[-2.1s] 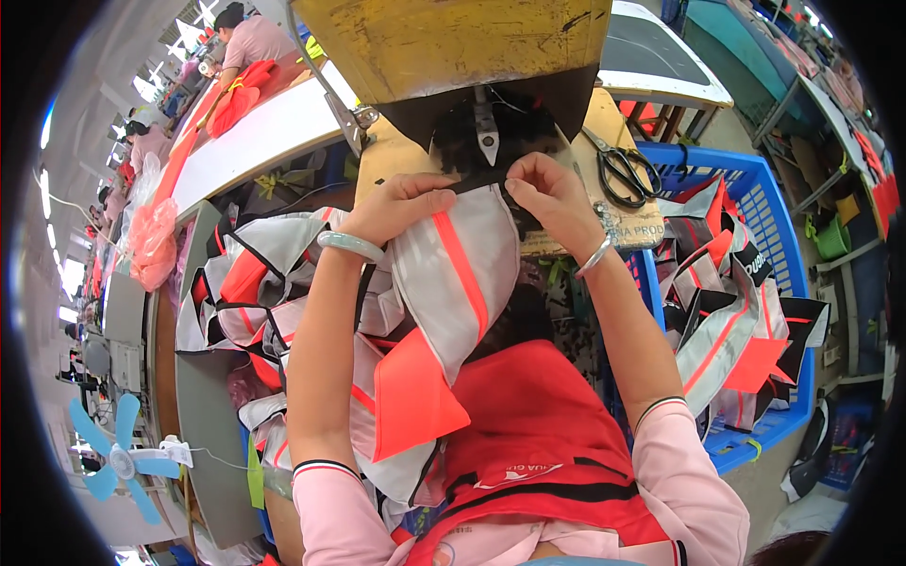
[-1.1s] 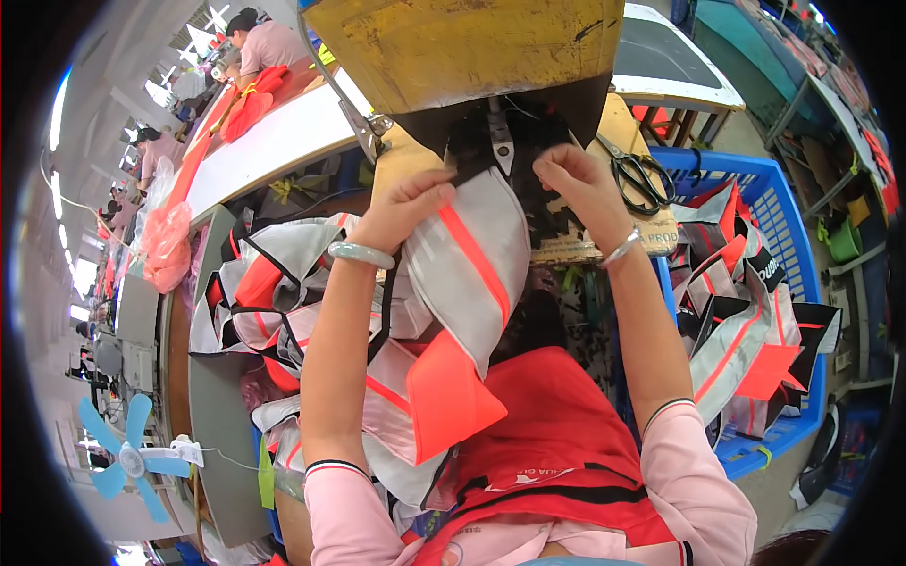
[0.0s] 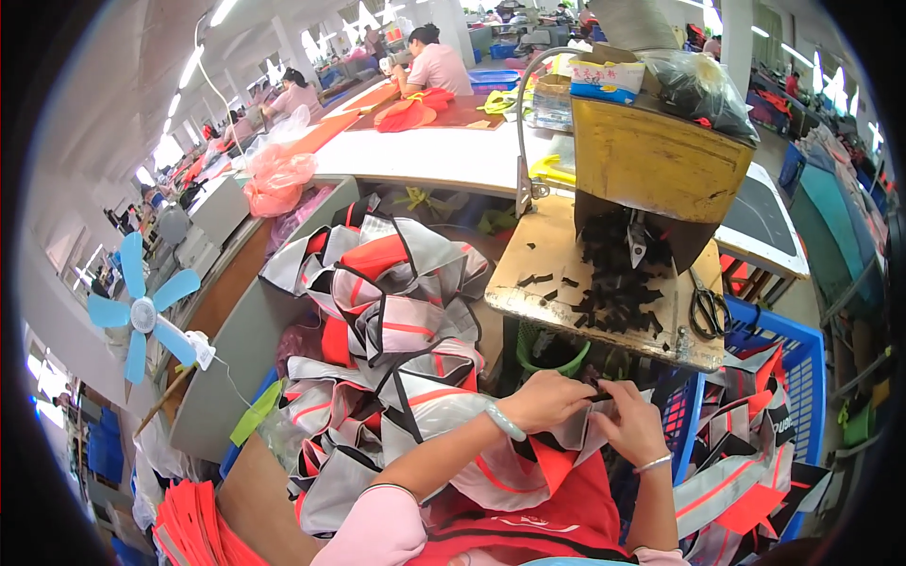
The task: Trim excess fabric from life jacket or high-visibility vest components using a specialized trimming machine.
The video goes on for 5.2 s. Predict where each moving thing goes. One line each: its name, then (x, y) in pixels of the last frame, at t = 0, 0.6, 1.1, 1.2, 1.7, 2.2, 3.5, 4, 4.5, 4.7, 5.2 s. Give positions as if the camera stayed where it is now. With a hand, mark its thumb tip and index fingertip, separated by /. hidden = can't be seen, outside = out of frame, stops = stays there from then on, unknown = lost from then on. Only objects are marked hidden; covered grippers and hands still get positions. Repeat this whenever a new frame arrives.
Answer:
grey vest panel with neon red stripe: (531, 453) (557, 416) (570, 377) (570, 376) (573, 369) (575, 363) (581, 446) (597, 381) (593, 367) (592, 364) (596, 358)
left hand: (584, 407)/(587, 397) (604, 340)/(604, 336) (605, 284)/(598, 285) (604, 279)/(597, 280) (606, 270)/(598, 267) (599, 262)/(595, 260) (602, 398)/(596, 390) (599, 307)/(591, 307) (597, 275)/(593, 281) (596, 267)/(591, 270) (597, 256)/(594, 263)
right hand: (601, 416)/(608, 391) (647, 346)/(650, 338) (642, 292)/(642, 289) (640, 288)/(640, 287) (641, 277)/(640, 278) (649, 272)/(649, 273) (650, 394)/(654, 386) (654, 320)/(658, 318) (648, 292)/(648, 294) (645, 285)/(646, 288) (646, 278)/(649, 281)

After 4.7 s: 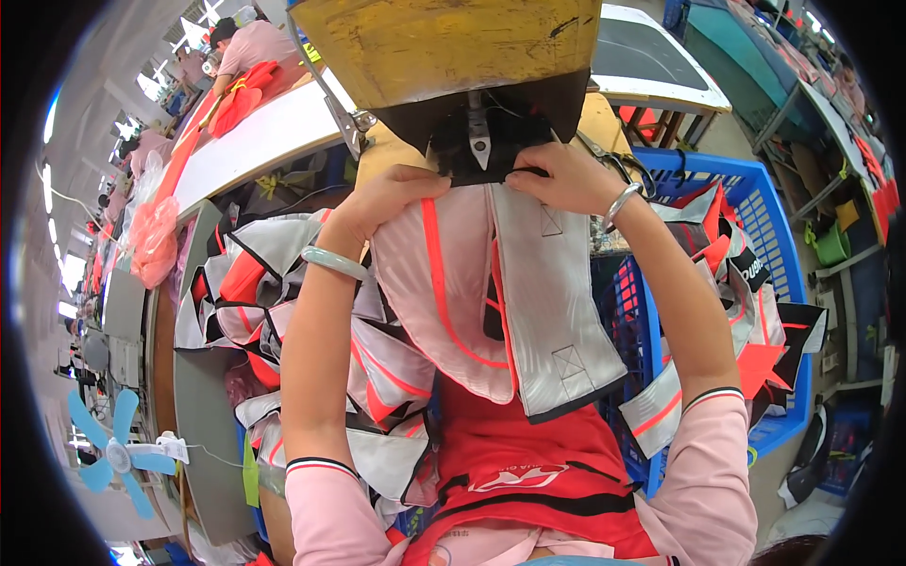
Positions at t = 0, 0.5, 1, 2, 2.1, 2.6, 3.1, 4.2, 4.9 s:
grey vest panel with neon red stripe: (488, 297) (490, 290) (497, 289) (503, 339) (524, 337) (510, 312) (512, 282) (535, 396) (581, 379)
grey vest panel with neon red stripe: hidden hidden hidden hidden hidden (400, 365) (400, 365) (400, 365) (429, 408)
left hand: (445, 184)/(446, 187) (438, 171)/(445, 178) (435, 170)/(439, 179) (514, 270)/(541, 285) (513, 329)/(525, 289) (460, 256)/(461, 250) (457, 192)/(456, 195) (524, 271)/(512, 272) (464, 336)/(458, 327)
right hand: (514, 181)/(521, 181) (511, 172)/(521, 172) (523, 162)/(529, 166) (524, 329)/(527, 313) (537, 312)/(542, 296) (533, 244)/(536, 226) (508, 189)/(515, 184) (491, 327)/(477, 298) (564, 303)/(569, 291)

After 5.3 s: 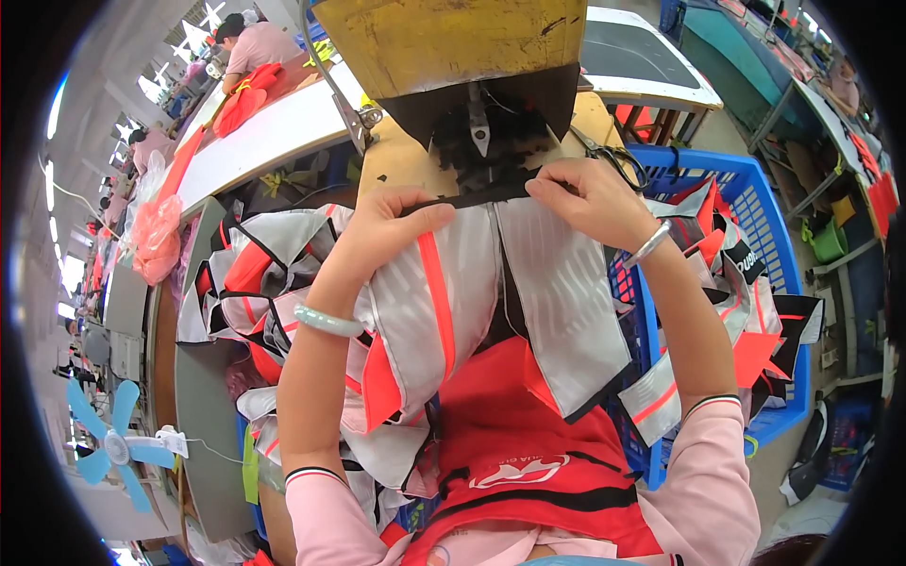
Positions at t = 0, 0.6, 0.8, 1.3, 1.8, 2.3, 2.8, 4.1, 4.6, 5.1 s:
grey vest panel with neon red stripe: (563, 311) (552, 281) (553, 278) (573, 282) (772, 282) (718, 301) stops
grey vest panel with neon red stripe: (425, 311) (425, 269) (424, 264) (420, 271) (446, 351) (435, 420) (430, 390) (460, 393) (498, 332) (480, 304)
left hand: (446, 214)/(439, 222) (447, 169)/(447, 184) (447, 166)/(445, 181) (431, 185)/(419, 202) (479, 293)/(474, 290) (511, 356)/(512, 342) (343, 420)/(328, 398) (340, 383)/(327, 382) (493, 274)/(490, 244) (474, 217)/(456, 220)
right hand: (536, 192)/(548, 198) (520, 157)/(537, 170) (520, 155)/(533, 167) (573, 172)/(587, 186) unknown

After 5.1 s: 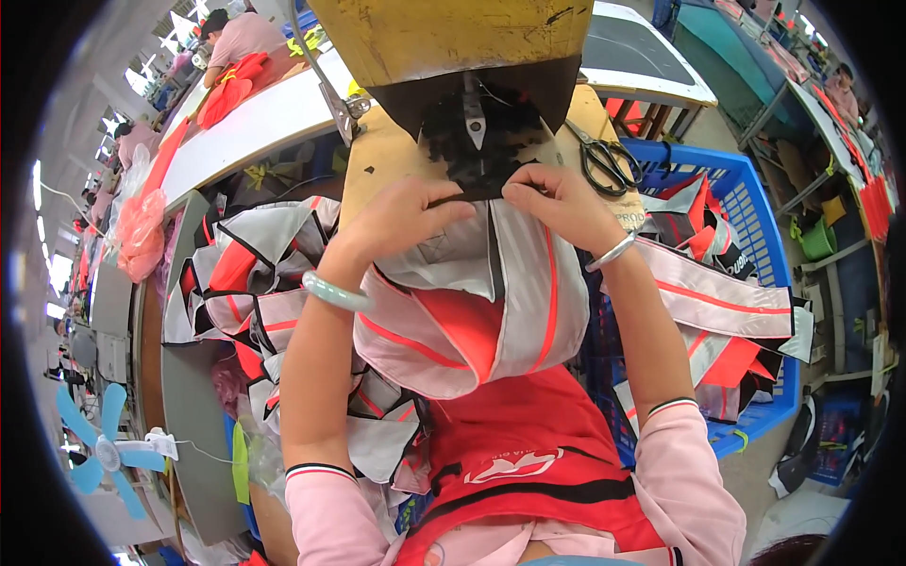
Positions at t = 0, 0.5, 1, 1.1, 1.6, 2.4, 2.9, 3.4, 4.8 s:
grey vest panel with neon red stripe: (474, 304) (469, 274) (469, 271) (469, 268) (468, 261) (512, 328) (494, 308) (482, 276) (431, 340)
left hand: (466, 212)/(446, 214) (461, 181)/(443, 188) (457, 172)/(441, 182) (462, 167)/(444, 178) (434, 153)/(422, 161) (479, 296)/(474, 281) (448, 223)/(440, 222) (440, 173)/(440, 181) (500, 317)/(495, 304)
right hand: (510, 194)/(511, 200) (501, 164)/(503, 174) (495, 154)/(498, 164) (498, 151)/(500, 164) (534, 130)/(530, 140) (524, 270)/(529, 264) (529, 205)/(531, 201) (502, 169)/(508, 171) (490, 336)/(477, 259)

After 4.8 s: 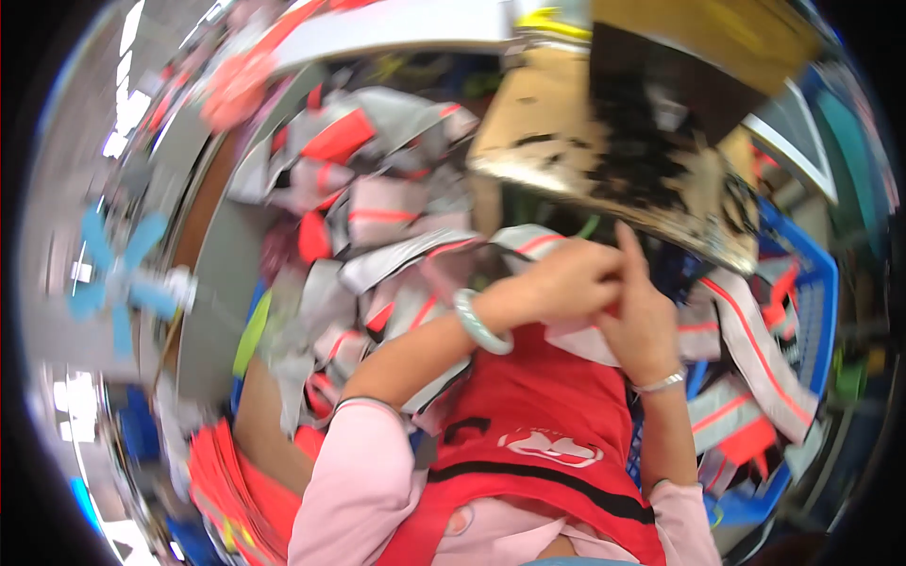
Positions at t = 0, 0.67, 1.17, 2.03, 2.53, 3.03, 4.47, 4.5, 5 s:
grey vest panel with neon red stripe: (545, 283) (603, 365) (609, 365) (673, 415) (650, 389) (663, 317) (646, 234) (646, 235) (648, 265)
grey vest panel with ribbed end: hidden (452, 306) (403, 322) (571, 247) stops
left hand: (623, 292)/(620, 278) (345, 286)/(375, 297) (271, 301)/(277, 293) (321, 281)/(315, 252) (604, 385)/(646, 324) (624, 264)/(650, 250) (636, 135)/(628, 140) (636, 134)/(628, 139) (621, 161)/(618, 164)
right hand: (600, 306)/(628, 227) (673, 405)/(681, 399) (667, 405)/(677, 400) (688, 428)/(700, 415) (665, 396)/(676, 382) (719, 294)/(725, 290) (691, 157)/(688, 165) (691, 156)/(688, 164) (706, 239)/(696, 240)

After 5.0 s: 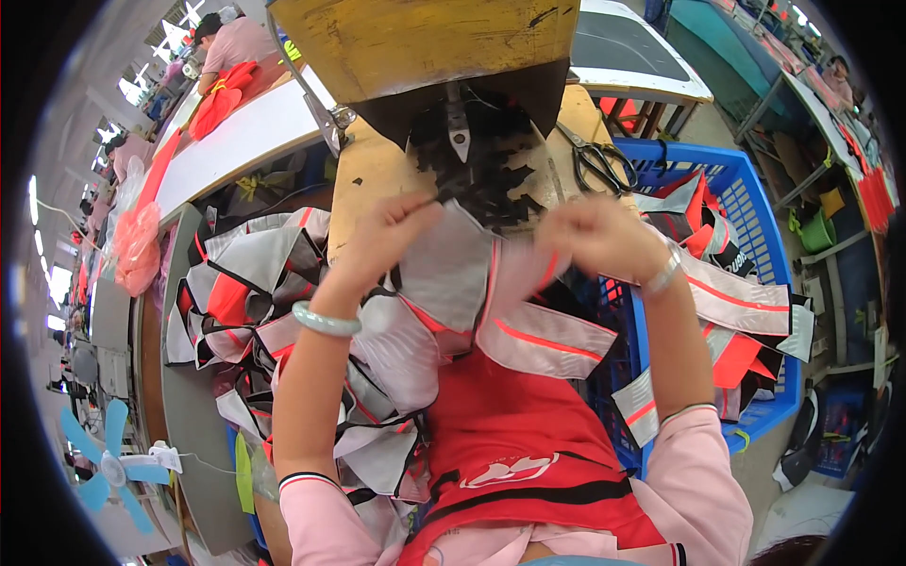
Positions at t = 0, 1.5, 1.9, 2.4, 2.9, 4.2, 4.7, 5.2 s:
grey vest panel with neon red stripe: (503, 297) (547, 419) (535, 344) (561, 415) (542, 341) (530, 272) (737, 300) (701, 348)
grey vest panel with ribbed end: (396, 354) (402, 478) (400, 437) (417, 492) (409, 378) (413, 284) (427, 346) (457, 383)
left hand: (435, 213)/(440, 213) (475, 443)/(495, 433) (470, 367)/(451, 353) (502, 457)/(516, 435) (452, 303)/(444, 279) (443, 169)/(437, 164) (440, 284)/(437, 273) (473, 327)/(469, 319)
right hand: (542, 248)/(539, 248) (544, 480)/(484, 405) (497, 337)/(477, 316) (519, 458)/(506, 415) (506, 284)/(510, 273) (485, 160)/(489, 163) (879, 238)/(851, 228) (776, 267)/(784, 233)

